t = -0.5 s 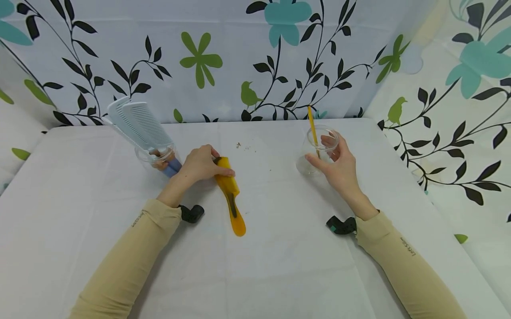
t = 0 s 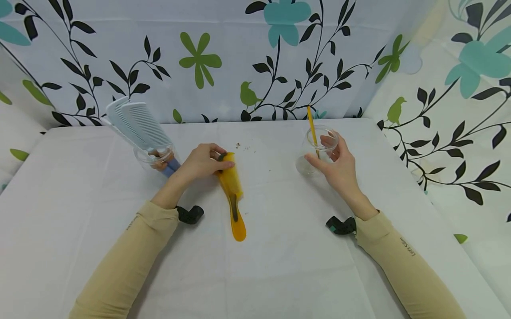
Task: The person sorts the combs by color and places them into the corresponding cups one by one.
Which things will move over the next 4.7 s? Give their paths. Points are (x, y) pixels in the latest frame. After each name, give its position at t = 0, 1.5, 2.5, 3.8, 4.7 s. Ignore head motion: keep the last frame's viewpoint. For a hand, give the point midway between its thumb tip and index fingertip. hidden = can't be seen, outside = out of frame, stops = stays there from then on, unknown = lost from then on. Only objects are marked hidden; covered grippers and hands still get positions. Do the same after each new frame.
yellow comb with metallic stripe: (233, 195) (258, 179) (264, 140) (269, 116) (278, 114)
left hand: (226, 159) (245, 142) (231, 111) (233, 93) (244, 95)

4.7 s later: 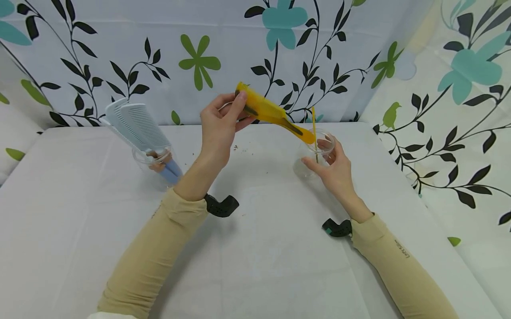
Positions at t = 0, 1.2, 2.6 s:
yellow comb with metallic stripe: (275, 116) (305, 135) (312, 137)
left hand: (241, 96) (285, 119) unknown

